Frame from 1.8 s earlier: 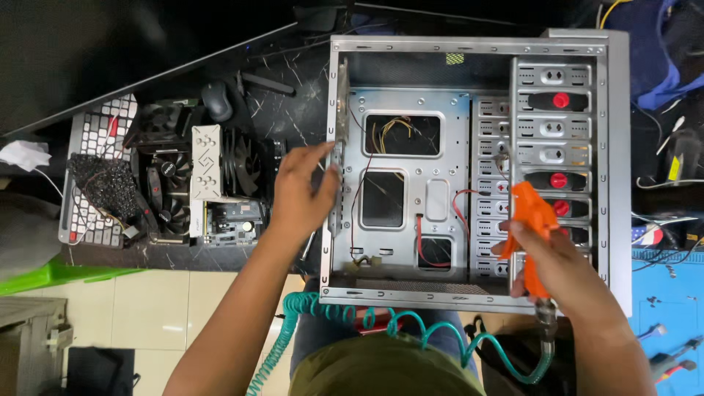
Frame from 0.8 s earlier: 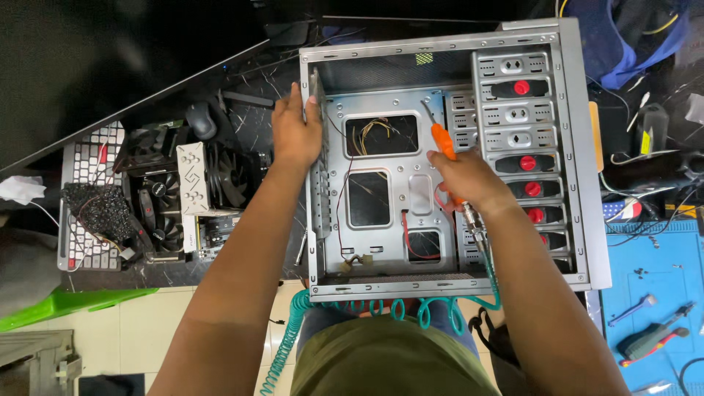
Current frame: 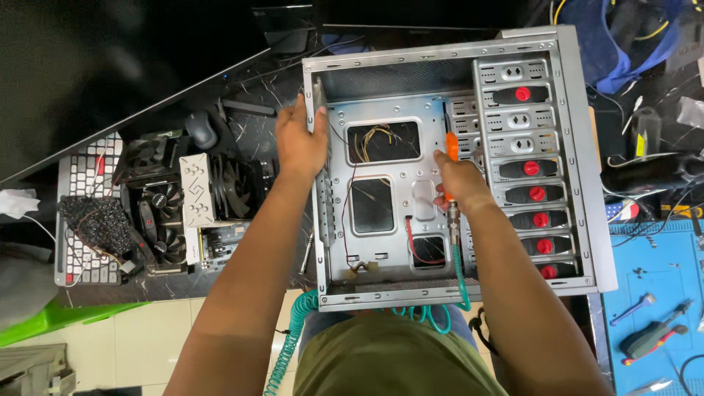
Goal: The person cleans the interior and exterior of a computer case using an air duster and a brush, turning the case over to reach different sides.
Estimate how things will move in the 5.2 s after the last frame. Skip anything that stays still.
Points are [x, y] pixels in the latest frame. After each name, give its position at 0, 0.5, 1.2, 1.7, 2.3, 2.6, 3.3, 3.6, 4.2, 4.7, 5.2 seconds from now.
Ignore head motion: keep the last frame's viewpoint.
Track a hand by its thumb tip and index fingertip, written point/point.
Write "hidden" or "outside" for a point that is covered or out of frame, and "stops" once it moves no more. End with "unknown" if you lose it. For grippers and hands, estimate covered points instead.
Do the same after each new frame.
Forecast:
orange air duster gun with coiled hose: [452, 151] [409, 156] [403, 126] [378, 145] [388, 173] [387, 177] [394, 211] [394, 219] [398, 219] [406, 224] [435, 244]
left hand: [322, 116]/[301, 101] [318, 115]/[302, 102] [316, 114]/[303, 105] [311, 114]/[305, 105] [311, 114]/[304, 108] [311, 115]/[303, 109] [313, 116]/[308, 111] [312, 114]/[308, 111] [308, 113]/[304, 109] [329, 185]/[338, 164] [365, 225]/[373, 222]
right hand: [436, 161]/[443, 182] [397, 171]/[404, 191] [388, 135]/[394, 158] [367, 160]/[373, 180] [381, 194]/[390, 212] [379, 198]/[389, 214] [391, 233]/[407, 243] [394, 243]/[412, 253] [404, 248]/[420, 257] [412, 249]/[426, 256] [439, 264]/[462, 267]

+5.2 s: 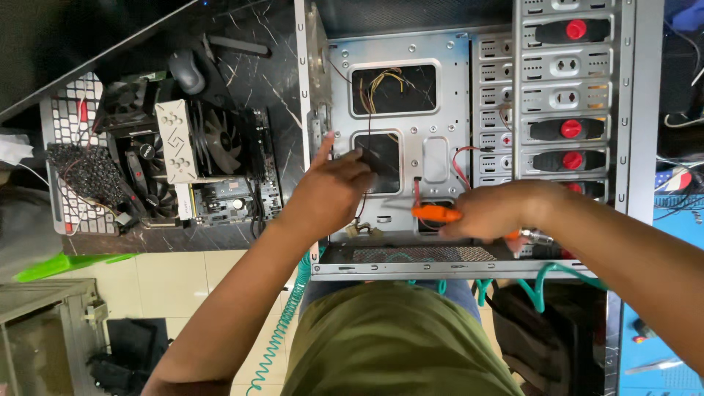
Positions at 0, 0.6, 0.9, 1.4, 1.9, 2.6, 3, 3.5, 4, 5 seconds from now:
orange air duster gun with coiled hose: [442, 215] [444, 224] [448, 212] [452, 146] [486, 119] [440, 113] [413, 128] [434, 120] [431, 122] [427, 128]
thin fan cable with white connectors: [363, 230] [362, 225] [356, 186] [346, 118] [346, 135] stops
left hand: [363, 190]/[373, 186] [361, 191]/[366, 200] [351, 137]/[356, 148] [357, 163]/[361, 165] [455, 216]/[427, 164] [460, 150]/[454, 129] [422, 171]/[427, 157] [448, 162]/[447, 156] [439, 160]/[444, 161] [434, 164]/[437, 164]
right hand: [444, 238]/[471, 241] [453, 246]/[484, 248] [460, 235]/[491, 240] [435, 174]/[459, 184] [470, 120]/[464, 153] [437, 125]/[436, 152] [400, 166]/[426, 168] [644, 139]/[664, 124] [630, 152]/[633, 147] [629, 151]/[629, 160]

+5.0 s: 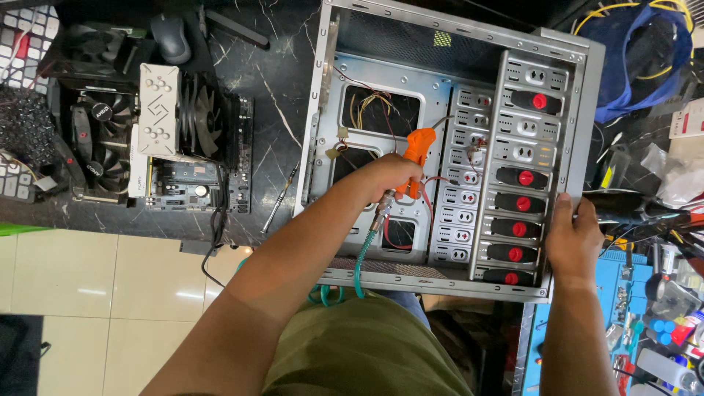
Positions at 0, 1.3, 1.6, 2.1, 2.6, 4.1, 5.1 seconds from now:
orange air duster gun with coiled hose: [417, 152] [396, 218] [398, 237] [401, 244] [414, 243] [420, 152] [408, 228]
left hand: [418, 185]/[418, 186] [370, 261]/[368, 255] [372, 266]/[366, 269] [379, 268]/[367, 273] [386, 264]/[387, 251] [400, 189]/[396, 191] [376, 265]/[371, 258]
right hand: [568, 203]/[565, 210] [565, 200]/[564, 210] [565, 199]/[561, 211] [565, 199]/[562, 209] [529, 221]/[509, 219] [525, 221]/[503, 221] [541, 259]/[529, 247]

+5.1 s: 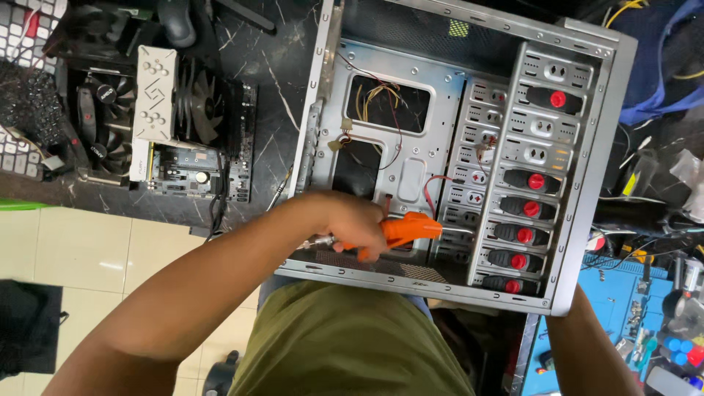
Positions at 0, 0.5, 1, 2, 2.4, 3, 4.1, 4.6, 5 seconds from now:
orange air duster gun with coiled hose: [405, 230] [415, 274] [445, 277] [446, 244] [451, 214] [465, 181] [502, 87] [532, 85] [545, 87]
open silver computer case: [451, 152] [452, 149] [452, 154] [452, 154] [452, 154] [449, 153] [438, 152] [436, 150] [442, 152]
left hand: [369, 266]/[364, 258] [381, 291]/[372, 293] [408, 293]/[388, 292] [420, 267]/[396, 267] [417, 237]/[397, 242] [430, 210]/[412, 211] [464, 126]/[455, 128] [489, 122]/[480, 126] [499, 124]/[493, 127]
right hand: [549, 269]/[537, 255] [539, 198]/[518, 189] [624, 246]/[616, 237] [529, 252]/[532, 243] [550, 230]/[557, 223] [569, 214]/[570, 200] [583, 106]/[590, 82] [579, 97]/[587, 75] [581, 100]/[590, 73]

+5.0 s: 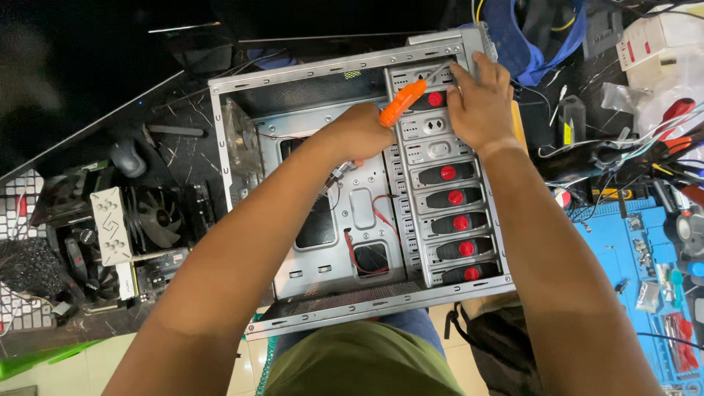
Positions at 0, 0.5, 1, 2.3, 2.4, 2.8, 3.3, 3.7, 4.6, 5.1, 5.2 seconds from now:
orange air duster gun with coiled hose: [399, 105] [339, 118] [344, 113] [367, 254] [366, 262] [362, 278] [335, 210] [324, 175] [341, 183] [339, 185] [336, 187]
left hand: [378, 146]/[379, 149] [331, 162]/[329, 165] [339, 158]/[341, 162] [347, 290]/[335, 294] [345, 300]/[337, 301] [345, 315]/[342, 316] [321, 247]/[313, 250] [311, 207]/[315, 220] [331, 210]/[331, 221] [331, 215]/[333, 225] [327, 220]/[328, 226]

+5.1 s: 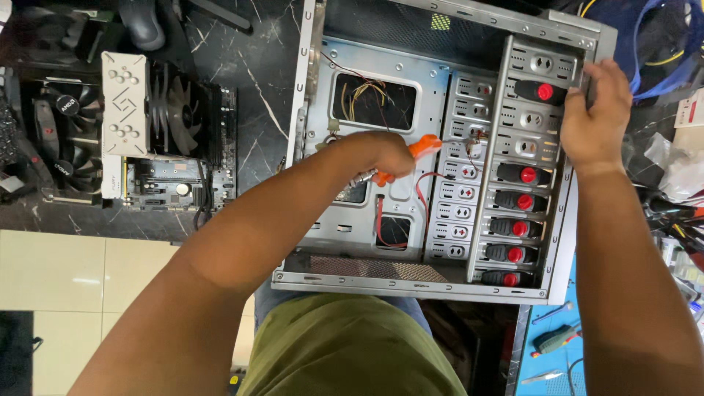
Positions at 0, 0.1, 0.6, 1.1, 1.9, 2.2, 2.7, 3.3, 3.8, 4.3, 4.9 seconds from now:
orange air duster gun with coiled hose: [418, 150] [413, 150] [410, 182] [396, 212] [397, 138] [388, 107] [374, 163] [358, 216] [274, 252] [342, 270] [452, 243]
left hand: [398, 179]/[394, 189] [390, 182]/[387, 189] [384, 213]/[382, 219] [370, 240]/[387, 204] [369, 176]/[369, 186] [368, 147]/[368, 157] [348, 200]/[344, 209] [328, 253]/[310, 260] [231, 283]/[218, 288] [305, 291]/[292, 278] [416, 255]/[401, 261]
right hand: [580, 96]/[589, 69] [582, 98]/[588, 73] [587, 110]/[597, 89] [585, 109]/[597, 89] [580, 110]/[593, 89] [580, 108]/[594, 86] [578, 107]/[594, 85] [577, 105]/[593, 89] [581, 104]/[594, 90] [580, 106]/[592, 94] [585, 103]/[596, 87]

